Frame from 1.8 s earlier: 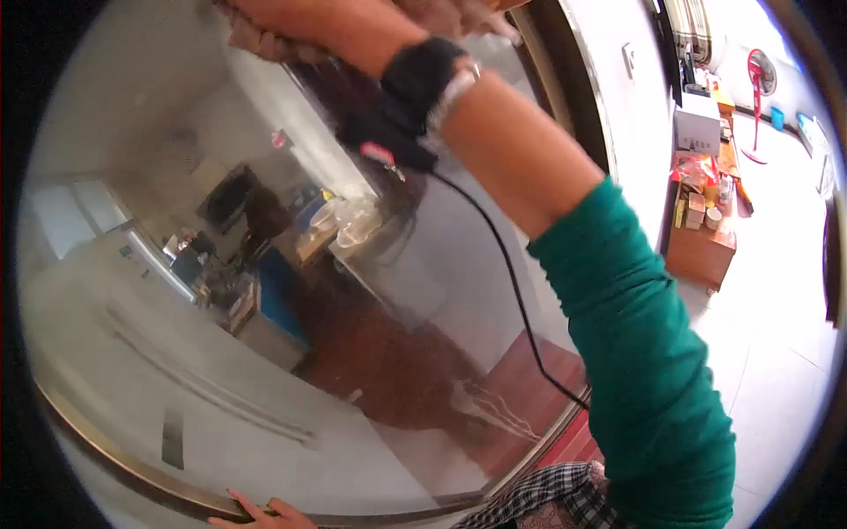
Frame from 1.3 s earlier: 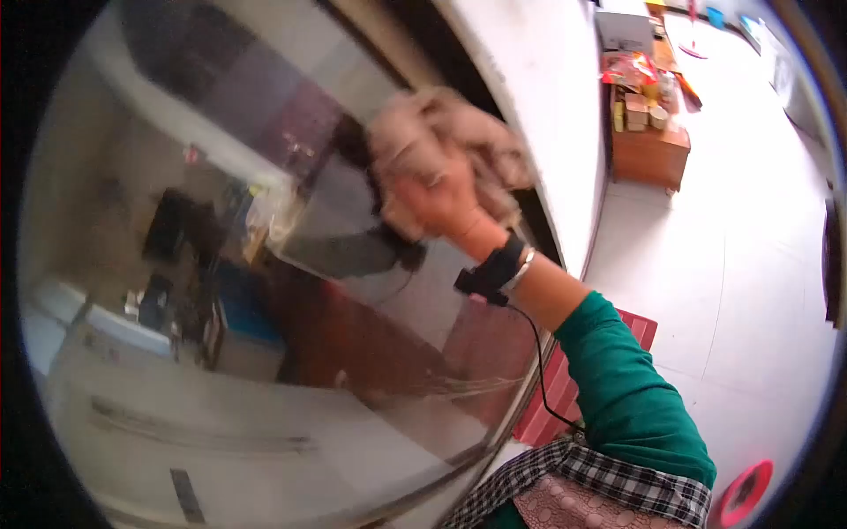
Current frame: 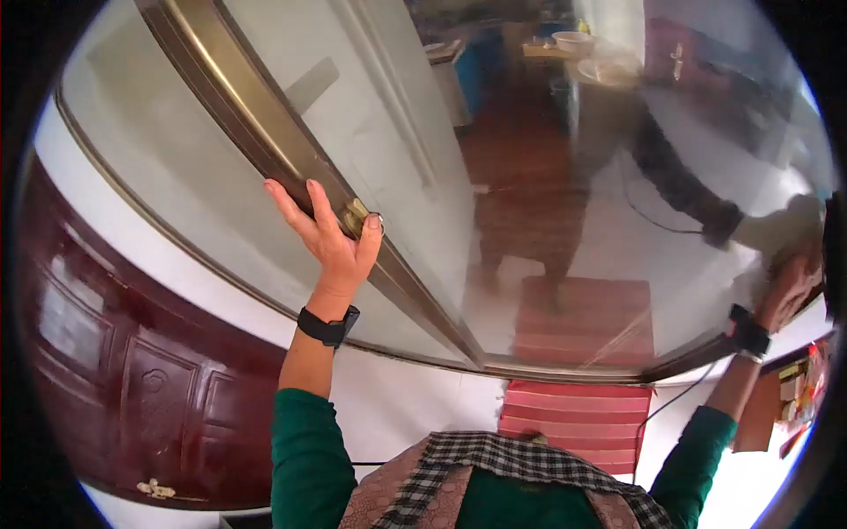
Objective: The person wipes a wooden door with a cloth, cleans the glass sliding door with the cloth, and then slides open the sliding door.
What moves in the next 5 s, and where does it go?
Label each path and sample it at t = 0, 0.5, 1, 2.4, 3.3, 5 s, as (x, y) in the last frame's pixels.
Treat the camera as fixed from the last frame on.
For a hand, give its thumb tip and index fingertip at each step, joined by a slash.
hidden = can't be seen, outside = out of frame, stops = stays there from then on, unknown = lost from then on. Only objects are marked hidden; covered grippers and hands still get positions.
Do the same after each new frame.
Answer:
beige cleaning cloth: (799, 258) (454, 85) (452, 294) (482, 371) (466, 367) (560, 385)
left hand: (375, 209)/(310, 173) (356, 235)/(345, 201) (345, 249)/(329, 216) (391, 290)/(383, 271) (414, 338)/(426, 328) (398, 364)/(381, 365)
right hand: (801, 237)/(802, 229) (389, 136)/(390, 125) (424, 307)/(421, 299) (476, 355)/(489, 346) (438, 368)/(456, 356) (563, 381)/(566, 387)

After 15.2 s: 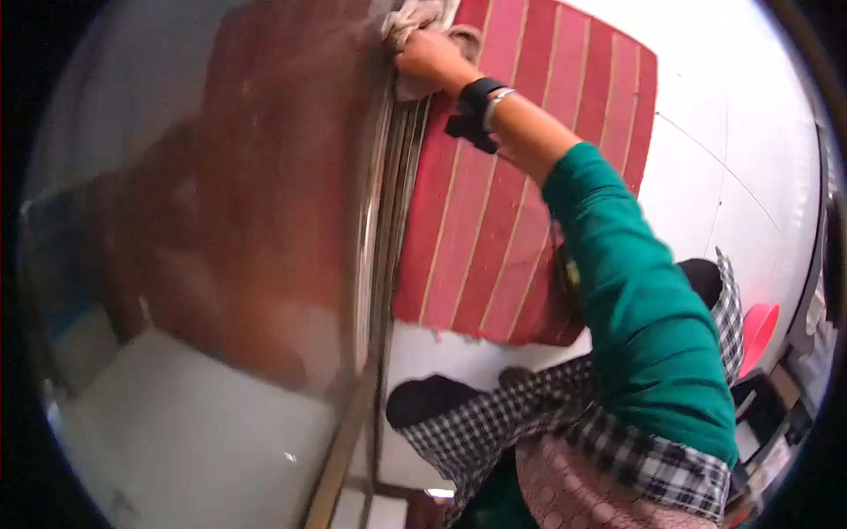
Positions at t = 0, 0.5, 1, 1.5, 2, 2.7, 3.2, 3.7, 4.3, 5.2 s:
beige cleaning cloth: hidden hidden (401, 244) (375, 212) (403, 237) (379, 308) (406, 185) (385, 287) (386, 176) (396, 211)

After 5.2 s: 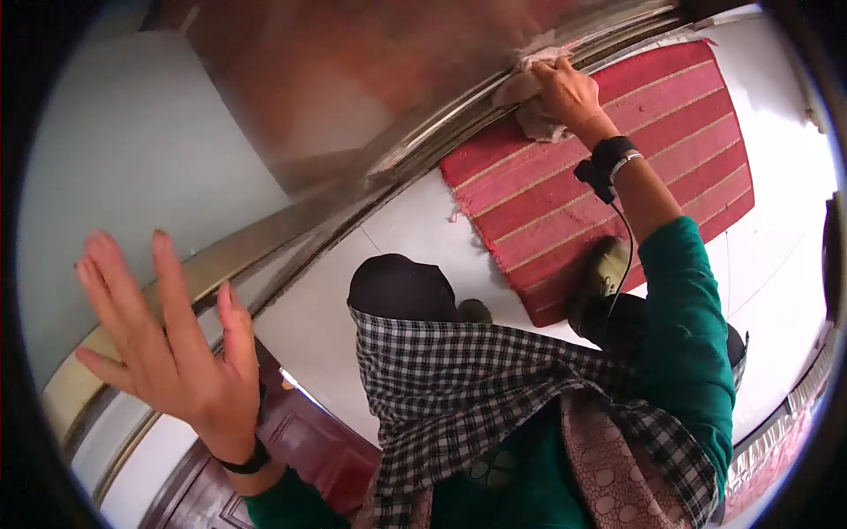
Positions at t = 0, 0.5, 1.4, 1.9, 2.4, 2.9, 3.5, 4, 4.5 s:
beige cleaning cloth: (533, 98) (432, 162) (532, 112) (572, 91) (612, 72) (453, 245) hidden hidden hidden
left hand: (191, 285)/(156, 226) (210, 292)/(198, 256) (223, 292)/(200, 262) unknown
right hand: (538, 91)/(532, 69) (416, 175)/(397, 167) (506, 120)/(503, 103) unknown

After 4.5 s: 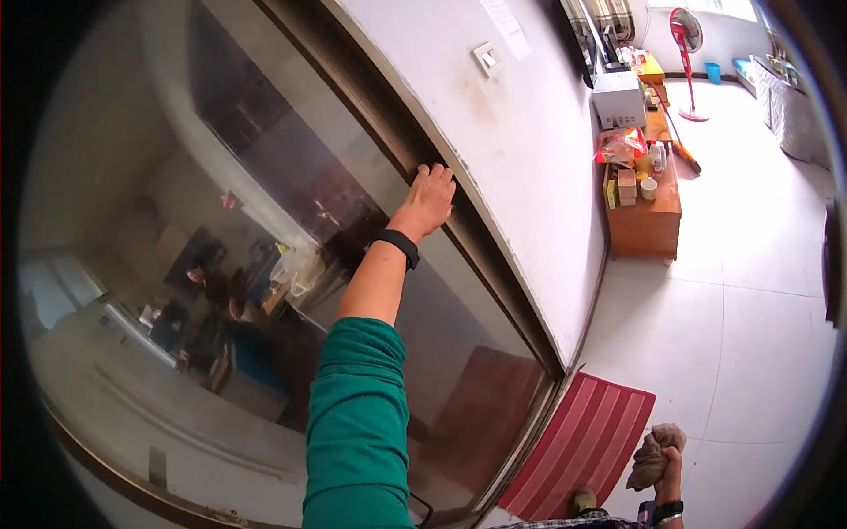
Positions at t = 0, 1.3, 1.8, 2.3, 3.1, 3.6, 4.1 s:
beige cleaning cloth: (655, 454) (620, 475) (625, 501) (636, 487) (609, 423) (633, 407) (653, 419)
metal-framed glass sliding door: (271, 311) (221, 434) (211, 482) (164, 504) outside stops
left hand: (449, 200)/(440, 184) (335, 365)/(330, 357) (274, 445)/(274, 446) (254, 493)/(248, 487) outside/(238, 517) outside/(238, 519) outside/(247, 521)
right hand: (666, 447)/(656, 432) (639, 455)/(624, 443) (642, 481)/(626, 468) (649, 472)/(636, 460) (614, 406)/(601, 403) (636, 394)/(624, 389) (664, 401)/(652, 394)

